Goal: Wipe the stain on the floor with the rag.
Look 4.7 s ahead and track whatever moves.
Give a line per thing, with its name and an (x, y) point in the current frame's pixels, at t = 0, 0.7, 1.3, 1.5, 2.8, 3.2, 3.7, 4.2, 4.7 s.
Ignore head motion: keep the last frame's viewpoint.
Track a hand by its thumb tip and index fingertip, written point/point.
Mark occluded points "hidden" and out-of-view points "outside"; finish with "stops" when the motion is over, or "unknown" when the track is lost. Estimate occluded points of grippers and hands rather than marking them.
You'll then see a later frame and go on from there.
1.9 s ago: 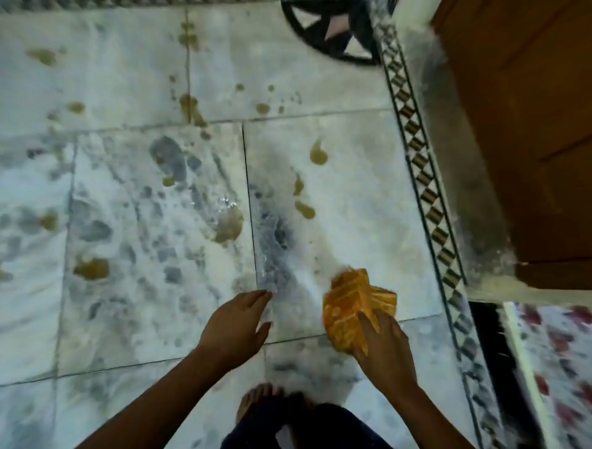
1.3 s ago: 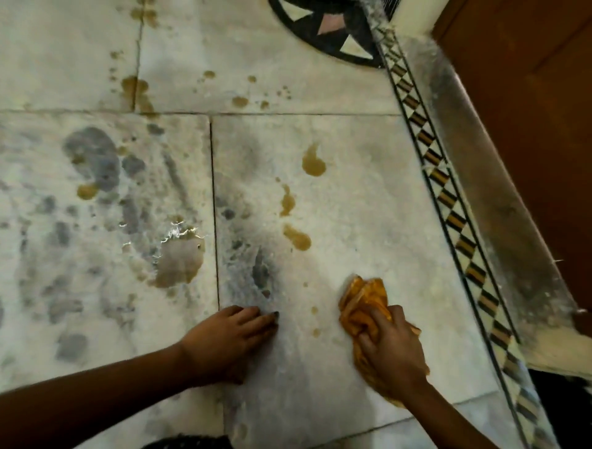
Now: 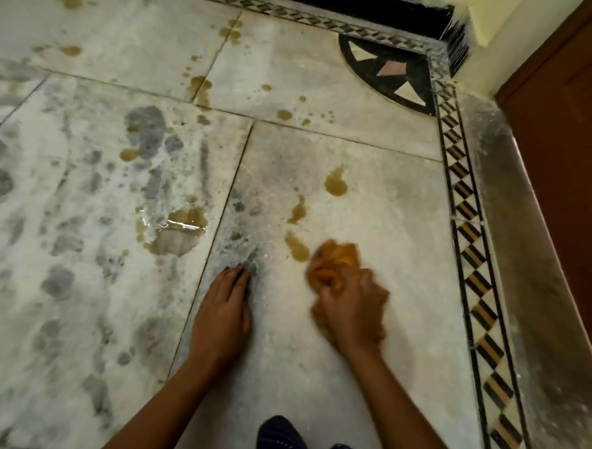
orange rag: (342, 289) (323, 313) (372, 300) (386, 229) (318, 196) (356, 174) (340, 186) (314, 209) (266, 214)
left hand: (244, 296)/(243, 274) (248, 268)/(248, 243) (271, 262)/(262, 242) (266, 259)/(257, 241) (269, 223)/(260, 214) (255, 205)/(249, 197) (235, 202)/(231, 194) (239, 227)/(232, 216) (237, 250)/(227, 251)
right hand: (323, 285)/(332, 270) (302, 322)/(307, 292) (353, 299)/(356, 274) (370, 214)/(386, 205) (301, 194)/(309, 176) (339, 163)/(355, 155) (322, 174)/(331, 161) (293, 209)/(304, 186) (249, 219)/(249, 190)

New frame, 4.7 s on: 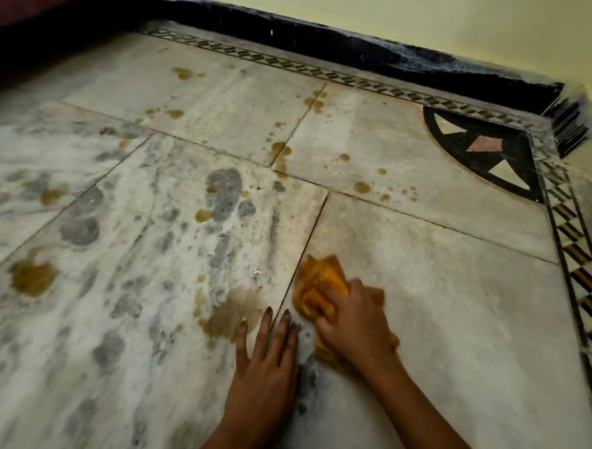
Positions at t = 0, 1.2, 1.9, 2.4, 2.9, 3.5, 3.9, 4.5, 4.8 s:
orange rag: (335, 305) (242, 347) (230, 389) (227, 426) (174, 425) (157, 383) (109, 305) (264, 321) (208, 257)
left hand: (298, 350)/(284, 339) (136, 389)/(143, 362) (102, 361)/(116, 335) (89, 377)/(107, 342) (87, 362)/(107, 334) (82, 337)/(107, 311) (113, 289)/(122, 276) (152, 259)/(149, 249) (168, 293)/(176, 285)
right hand: (315, 309)/(319, 273) (202, 391)/(225, 330) (220, 432)/(220, 384) outside/(218, 416) outside/(155, 427) (145, 447)/(153, 395) (106, 375)/(139, 223) (257, 359)/(253, 320) (194, 287)/(201, 257)

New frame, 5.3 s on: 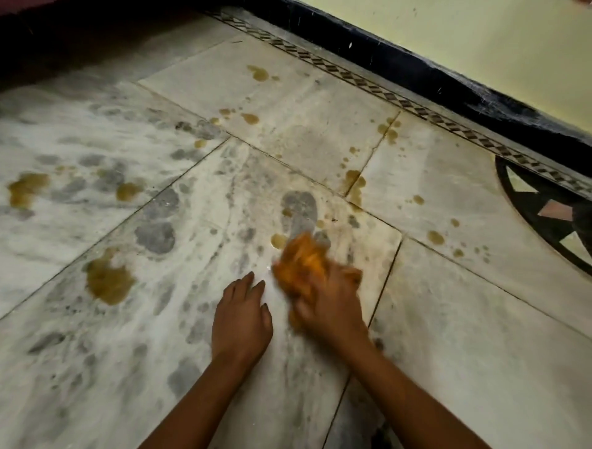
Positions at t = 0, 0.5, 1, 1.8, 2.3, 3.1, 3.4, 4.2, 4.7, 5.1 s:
orange rag: (312, 275) (328, 261) (365, 230) (305, 272) (258, 247) (325, 293) (318, 194) (246, 248) (293, 230) (209, 345)
left hand: (262, 310)/(259, 293) (262, 325)/(261, 293) (265, 300)/(261, 283) (227, 303)/(222, 289) (209, 319)/(203, 300) (207, 310)/(201, 295) (213, 294)/(202, 283) (197, 327)/(194, 330) (170, 369)/(175, 322) outside/(33, 363)
right hand: (299, 293)/(305, 267) (313, 280)/(321, 255) (344, 239)/(358, 223) (299, 300)/(294, 270) (244, 266)/(248, 240) (323, 326)/(312, 290) (298, 198)/(310, 182) (229, 274)/(235, 252) (272, 248)/(280, 225) (203, 385)/(178, 357)

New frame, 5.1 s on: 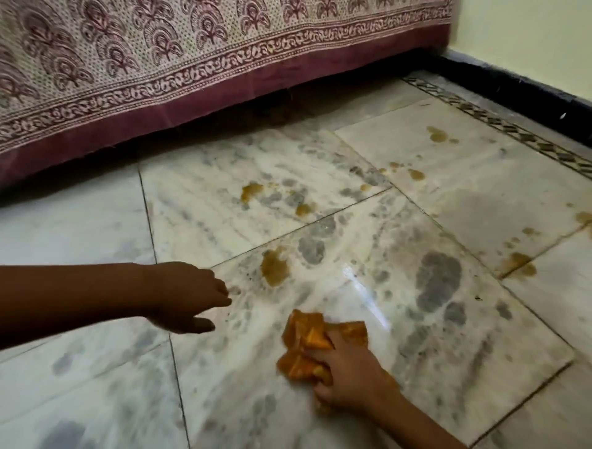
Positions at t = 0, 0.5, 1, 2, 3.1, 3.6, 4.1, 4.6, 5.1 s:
orange rag: (324, 350) (272, 293) (312, 299) (259, 332) (254, 300) (293, 249) (377, 240) (445, 260) (391, 279)
left hand: (218, 325)/(235, 299) (228, 280)/(234, 258) (215, 272)/(220, 262) (195, 273)/(201, 263) (199, 264)/(208, 253) (231, 252)/(240, 242) (267, 247)/(276, 244) (264, 241)/(271, 236) (280, 244)/(286, 237)
right hand: (312, 378)/(299, 346) (272, 309)/(276, 252) (307, 318)/(313, 282) (256, 358)/(258, 322) (247, 325)/(252, 292) (279, 264)/(299, 244) (354, 246)/(382, 238) (423, 262)/(450, 256) (386, 302)/(395, 272)

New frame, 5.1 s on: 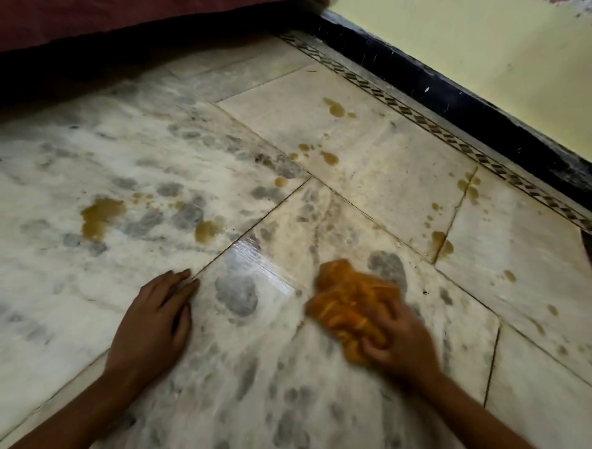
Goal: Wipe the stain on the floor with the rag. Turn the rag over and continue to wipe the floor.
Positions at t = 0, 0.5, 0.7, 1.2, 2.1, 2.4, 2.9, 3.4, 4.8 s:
orange rag: (353, 305) (271, 257) (361, 283) (263, 286) (406, 292) (304, 222) (325, 341) (173, 434) hidden
left hand: (188, 302)/(192, 282) (189, 301)/(196, 279) (189, 301)/(195, 281) (187, 303)/(192, 283) (190, 302)/(195, 284) (188, 303)/(191, 280) (154, 370)/(154, 329) (160, 418)/(155, 353) unknown
right hand: (357, 338)/(355, 294) (266, 284)/(269, 246) (360, 311)/(363, 271) (261, 323)/(259, 280) (403, 314)/(407, 279) (287, 242)/(306, 217) (328, 370)/(322, 326) (195, 400)/(195, 358) unknown

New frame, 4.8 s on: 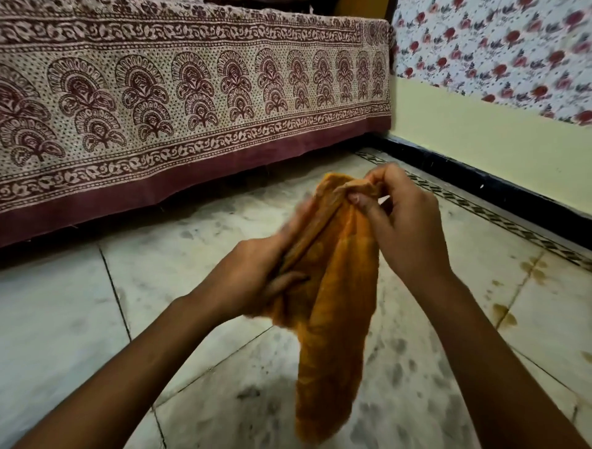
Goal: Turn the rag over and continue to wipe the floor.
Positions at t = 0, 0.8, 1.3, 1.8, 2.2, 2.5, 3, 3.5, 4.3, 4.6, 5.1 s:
orange rag: (331, 296) (264, 310) (288, 332) (265, 312) (248, 294) (276, 305) (275, 297) (268, 282) (316, 277) (221, 281) (232, 248)
left hand: (312, 273)/(319, 203) (285, 235)/(293, 228) (270, 322)/(259, 276) (252, 281)/(252, 268) (216, 269)/(226, 252) (195, 264)/(206, 248) (166, 244)/(183, 234) (216, 279)/(222, 261) (208, 265)/(213, 254) (180, 271)/(179, 249) (170, 278)/(173, 270)
right hand: (351, 186)/(359, 184) (284, 326)/(283, 283) (304, 323)/(314, 316) (278, 287)/(291, 279) (298, 297)/(292, 282) (283, 315)/(274, 290) (279, 290)/(255, 285) (250, 297)/(262, 267) (301, 284)/(319, 274) (200, 292)/(212, 271) (216, 256)/(232, 236)

